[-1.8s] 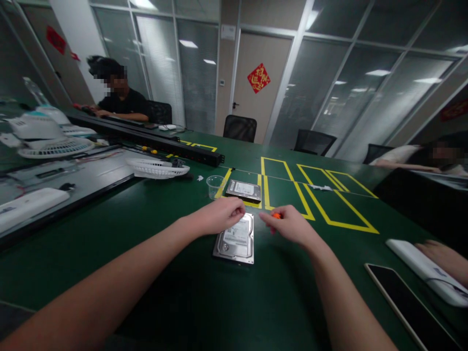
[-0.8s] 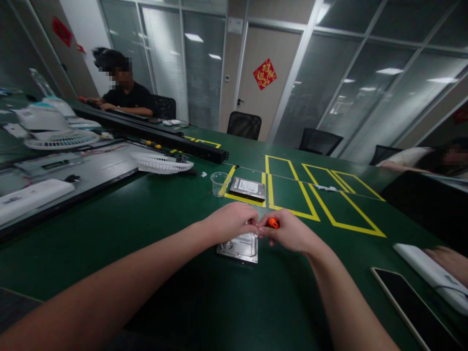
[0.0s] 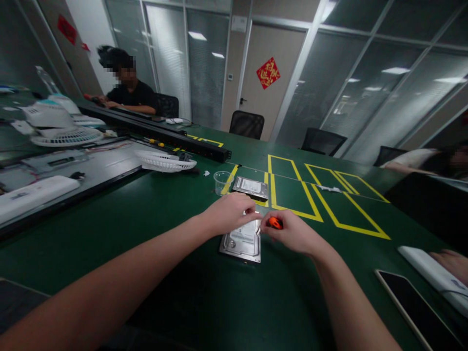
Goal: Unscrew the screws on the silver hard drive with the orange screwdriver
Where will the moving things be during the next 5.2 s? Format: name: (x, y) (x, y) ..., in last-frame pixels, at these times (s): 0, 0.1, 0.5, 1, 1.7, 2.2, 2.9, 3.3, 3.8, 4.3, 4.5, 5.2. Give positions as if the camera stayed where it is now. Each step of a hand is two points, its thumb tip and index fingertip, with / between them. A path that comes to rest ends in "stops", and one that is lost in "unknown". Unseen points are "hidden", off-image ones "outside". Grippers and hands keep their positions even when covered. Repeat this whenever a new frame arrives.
orange and black screwdriver: (274, 222) (272, 223) (271, 225) (271, 225) (270, 225) (270, 225) (269, 225) (269, 225) (274, 220) (303, 198) (296, 198) (292, 198)
left hand: (260, 218)/(250, 217) (255, 207)/(245, 210) (239, 190)/(230, 199) (238, 189)/(228, 198) (238, 189)/(229, 198) (238, 190)/(229, 198) (238, 189)/(229, 198) (238, 190)/(229, 199) (237, 190)/(227, 200) (240, 206)/(239, 200) (242, 217)/(242, 203) (239, 210)/(242, 202)
right hand: (264, 231)/(263, 233) (263, 232)/(263, 235) (262, 234)/(262, 236) (261, 234)/(261, 237) (261, 234)/(261, 236) (260, 232)/(260, 235) (258, 231)/(260, 234) (257, 231)/(259, 234) (260, 222)/(263, 226) (305, 186)/(302, 177) (304, 187)/(303, 180) (309, 186)/(303, 179)

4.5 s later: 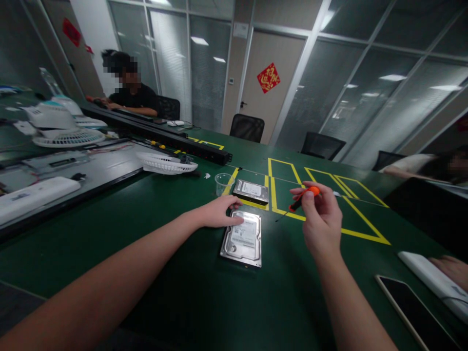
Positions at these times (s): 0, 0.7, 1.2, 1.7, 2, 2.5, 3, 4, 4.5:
orange and black screwdriver: (298, 203) (293, 202) (292, 203) (285, 209) (280, 212) stops
right hand: (306, 191)/(304, 185) (311, 191)/(304, 184) (306, 192)/(303, 187) (296, 196)/(293, 190) (288, 199)/(286, 192) (286, 199)/(284, 193) (283, 201)/(281, 189) (290, 199)/(282, 188) (290, 198)/(281, 188)

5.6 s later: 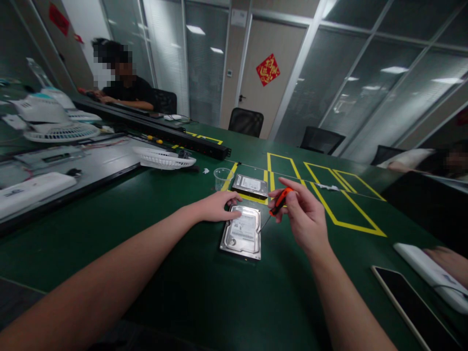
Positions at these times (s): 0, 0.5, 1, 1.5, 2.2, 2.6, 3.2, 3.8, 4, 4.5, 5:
right hand: (288, 193)/(279, 180) (288, 193)/(279, 181) (288, 193)/(279, 181) (288, 193)/(279, 181) (286, 194)/(278, 179) (276, 199)/(275, 182) (274, 200)/(280, 188) (273, 200)/(272, 184) (281, 197)/(275, 180) stops

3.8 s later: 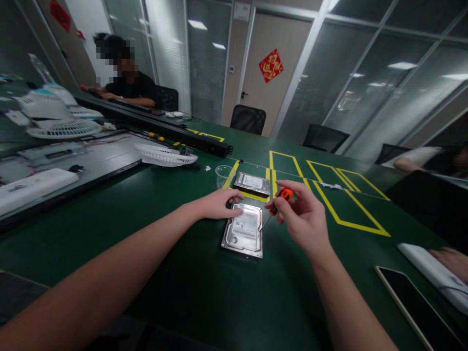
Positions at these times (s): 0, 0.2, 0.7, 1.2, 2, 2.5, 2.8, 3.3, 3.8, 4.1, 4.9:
right hand: (276, 198)/(275, 182) (284, 195)/(278, 177) stops

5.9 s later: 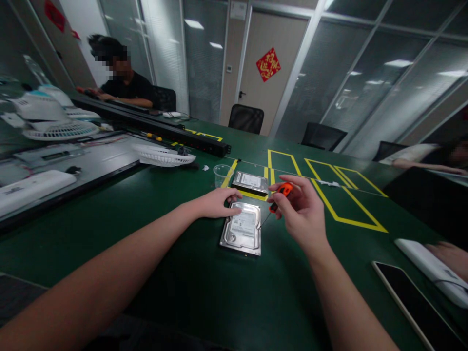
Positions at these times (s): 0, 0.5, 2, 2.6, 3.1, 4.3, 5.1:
right hand: (276, 193)/(279, 179) (276, 192)/(281, 183) (286, 189)/(277, 177) (290, 185)/(276, 178) (293, 183)/(279, 182) (286, 185)/(280, 187) (295, 182)/(275, 185)

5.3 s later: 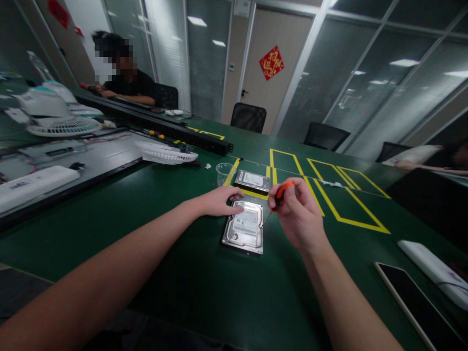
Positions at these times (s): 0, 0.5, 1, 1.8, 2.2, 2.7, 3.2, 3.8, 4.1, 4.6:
right hand: (287, 186)/(284, 186) (287, 186)/(285, 186) (291, 184)/(286, 185) (292, 183)/(286, 185) (298, 182)/(284, 184) (293, 184)/(284, 185) (295, 183)/(283, 185) (288, 186)/(287, 187) (304, 180)/(282, 182) (304, 180)/(284, 182)

